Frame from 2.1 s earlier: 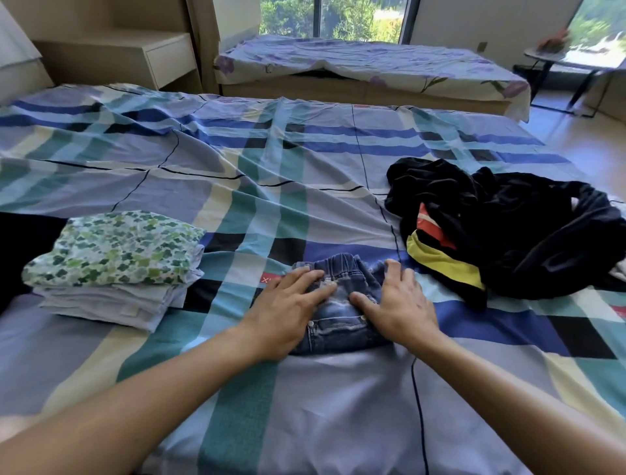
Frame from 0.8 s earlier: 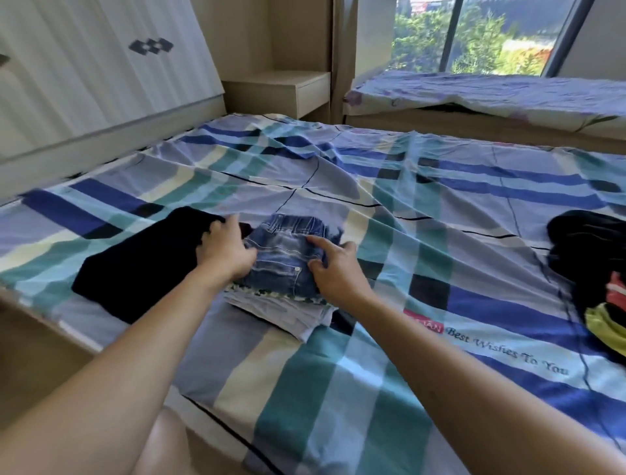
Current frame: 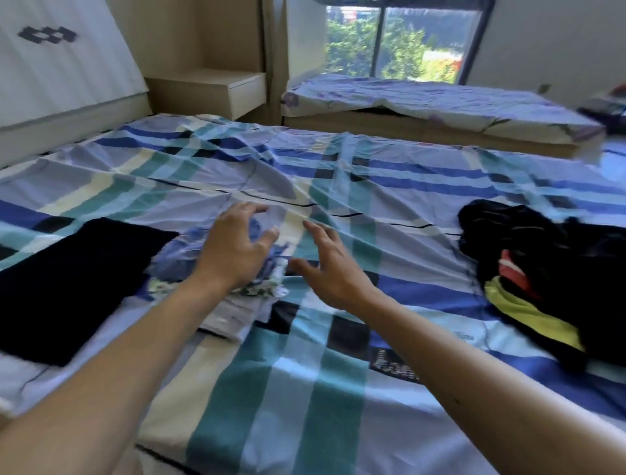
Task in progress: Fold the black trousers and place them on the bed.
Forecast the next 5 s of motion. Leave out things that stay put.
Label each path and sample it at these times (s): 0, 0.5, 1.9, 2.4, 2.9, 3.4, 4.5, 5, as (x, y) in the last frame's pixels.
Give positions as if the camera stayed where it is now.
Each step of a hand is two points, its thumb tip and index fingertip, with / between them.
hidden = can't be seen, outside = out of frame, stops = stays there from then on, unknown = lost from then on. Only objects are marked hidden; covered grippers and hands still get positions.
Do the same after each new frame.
black trousers: (592, 279) (592, 279) (469, 285) (379, 248) (484, 296) (474, 341) (493, 348) (557, 281)
left hand: (276, 223)/(268, 204) (468, 306)/(453, 289) unknown
right hand: (290, 256)/(305, 218) (523, 289)/(542, 251) (560, 324)/(584, 234) (568, 314)/(625, 238) (484, 294)/(482, 283) (603, 264)/outside (541, 304)/(507, 278) outside

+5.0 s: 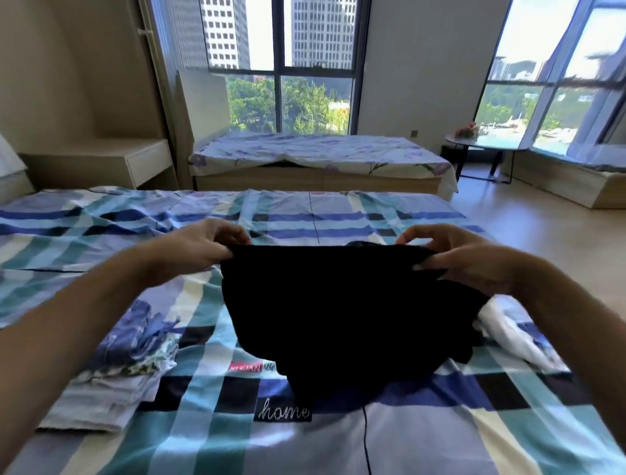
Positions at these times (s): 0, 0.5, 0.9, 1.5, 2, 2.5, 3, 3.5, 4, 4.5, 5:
black trousers: (347, 318) (358, 200) outside outside (384, 44) (444, 30) (312, 353) (182, 327) (208, 342) (202, 393) (216, 405)
left hand: (242, 263)/(252, 255) (272, 70)/(269, 55) outside outside outside outside (165, 261)/(164, 289) (8, 290)/outside (23, 303)/(29, 298) (3, 289)/(22, 283) (38, 333)/(21, 331)
right hand: (414, 269)/(397, 249) (466, 114)/(439, 78) outside outside outside (596, 29)/(553, 70) (356, 302)/(372, 306) (255, 316)/(267, 313) (340, 376)/(339, 350) (358, 356)/(358, 357) (337, 397)/(345, 386)

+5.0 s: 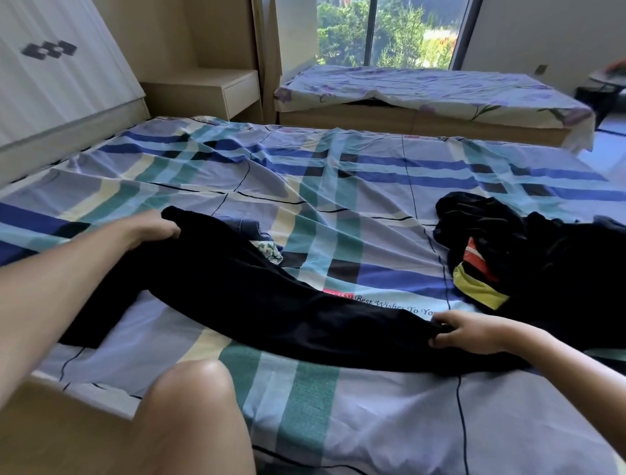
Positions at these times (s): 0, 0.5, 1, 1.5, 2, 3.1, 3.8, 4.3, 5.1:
black trousers: (308, 323) (331, 338) (435, 366) (414, 337) (426, 331) (358, 334) (373, 343) (401, 359) (444, 327)
left hand: (177, 234)/(164, 231) (410, 333)/(403, 287) (447, 363)/(423, 335) (414, 310)/(413, 300) (432, 302)/(407, 297) (392, 231)/(390, 230) (423, 293)/(428, 286) (461, 345)/(449, 341) (464, 287)/(449, 298)
right hand: (429, 343)/(436, 335) (507, 378)/(492, 334) (607, 471)/(566, 394) outside outside (534, 419)/(506, 372) (565, 351)/(582, 335) outside outside

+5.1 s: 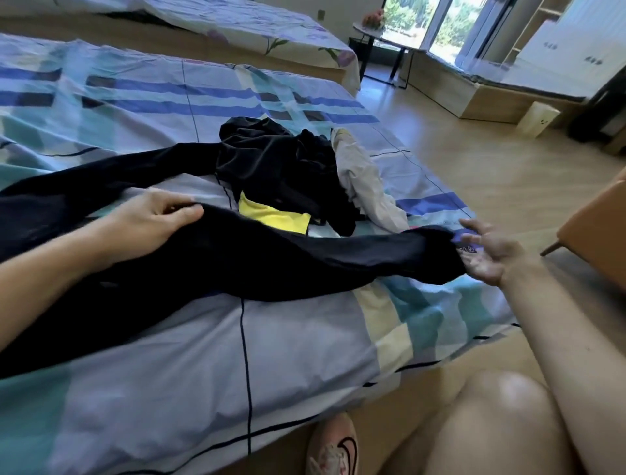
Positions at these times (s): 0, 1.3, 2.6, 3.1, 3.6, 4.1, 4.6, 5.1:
black trousers: (201, 260) (234, 279) (119, 283) (203, 285) (138, 293) (116, 305) (113, 297) (168, 301)
left hand: (215, 207)/(208, 225) (225, 240)/(219, 231) unknown
right hand: (454, 223)/(453, 235) (455, 235)/(461, 243) (402, 340)/(396, 317) (471, 291)/(461, 280) unknown

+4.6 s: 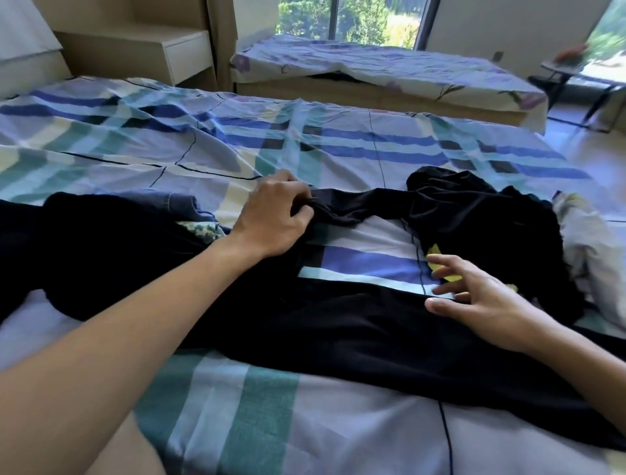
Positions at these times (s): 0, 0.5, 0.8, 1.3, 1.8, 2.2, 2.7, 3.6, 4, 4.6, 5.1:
black trousers: (323, 323) (365, 342) (355, 322) (411, 334) (418, 340) (498, 360) (505, 354) (522, 356) (527, 374) (520, 371) (473, 351)
left hand: (310, 204)/(309, 205) (364, 328)/(337, 316) (327, 349)/(323, 339) (324, 337)/(348, 331) (309, 369)/(338, 347) (442, 376)/(479, 369) (439, 368)/(474, 370) (474, 393)/(510, 395) (548, 386)/(548, 376) (584, 463)/(542, 338) (620, 410)/(583, 356)
right hand: (422, 306)/(421, 261) (363, 240)/(373, 226) (384, 197)/(390, 175) outside outside outside outside outside outside outside outside

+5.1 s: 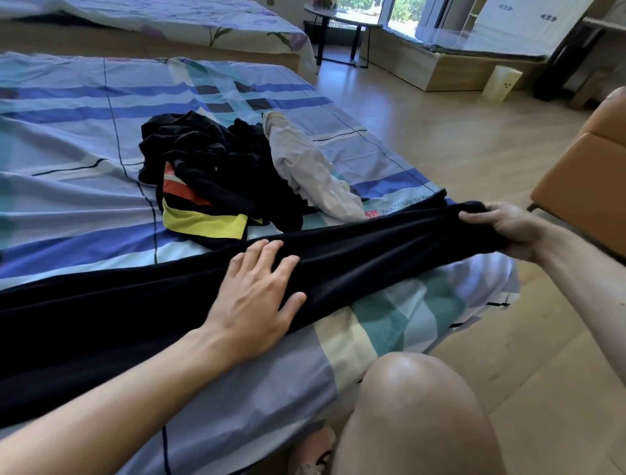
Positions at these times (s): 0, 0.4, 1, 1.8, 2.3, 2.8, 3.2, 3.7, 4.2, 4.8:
black trousers: (215, 294) (229, 295) (217, 300) (205, 301) (163, 312) (229, 304) (169, 322) (181, 301) (139, 331) (325, 269)
left hand: (304, 291)/(294, 256) (332, 300)/(318, 251) (348, 231)/(362, 253) (188, 296)/(157, 224) (264, 302)/(260, 259) (340, 306)/(320, 260) (128, 322)/(119, 270) outside (28, 159)/(87, 204) (290, 254)/(289, 225)
right hand: (459, 219)/(447, 219) (470, 239)/(480, 247) (430, 177)/(420, 163) (326, 260)/(335, 240) (322, 266)/(317, 261) (426, 240)/(430, 230) (227, 270)/(237, 229) (91, 399)/(88, 337) outside (382, 211)/(381, 208)

